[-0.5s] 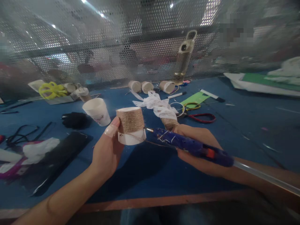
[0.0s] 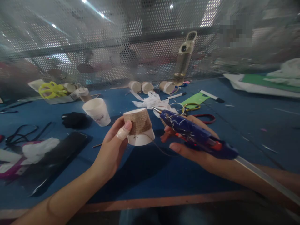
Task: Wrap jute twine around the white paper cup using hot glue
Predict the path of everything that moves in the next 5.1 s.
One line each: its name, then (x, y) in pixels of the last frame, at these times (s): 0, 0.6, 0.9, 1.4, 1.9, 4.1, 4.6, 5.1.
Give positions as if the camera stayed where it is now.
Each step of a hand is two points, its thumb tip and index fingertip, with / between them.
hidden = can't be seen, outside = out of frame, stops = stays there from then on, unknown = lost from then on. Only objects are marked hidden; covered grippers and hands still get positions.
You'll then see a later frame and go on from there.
twine-wrapped white paper cup: (139, 126) (142, 126) (143, 127) (144, 130) (149, 132) (150, 135) (149, 136) (147, 133)
blue hot glue gun: (195, 134) (192, 144) (196, 140) (196, 128) (191, 123) (188, 128) stops
jute twine strand: (162, 151) (161, 143) (161, 139) (162, 135) (164, 134) hidden hidden (163, 135)
left hand: (128, 120)/(136, 116) (134, 122)/(137, 114) (136, 124)/(140, 114) (138, 126)/(140, 117) (141, 128)/(145, 119) (148, 136)/(150, 123) (148, 134)/(150, 122) (146, 132)/(148, 121)
right hand: (170, 147)/(171, 130) (163, 153)/(170, 136) (165, 148)/(172, 136) (167, 135)/(173, 132) (166, 133)/(170, 134) (164, 137)/(170, 130) unknown

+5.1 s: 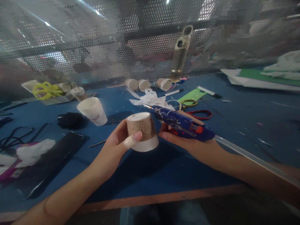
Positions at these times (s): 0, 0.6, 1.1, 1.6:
twine-wrapped white paper cup: (142, 131) (138, 129) (135, 127) (133, 124)
blue hot glue gun: (183, 124) (187, 119) (195, 118) (199, 130)
jute twine strand: (158, 133) (156, 126) (153, 130) (153, 128)
left hand: (140, 130)/(143, 119) (130, 125)/(138, 115) (128, 122)/(134, 112) (118, 118)/(129, 108)
right hand: (160, 133)/(164, 129) (162, 132)/(170, 131) (169, 125)/(173, 132) (171, 135)/(177, 133)

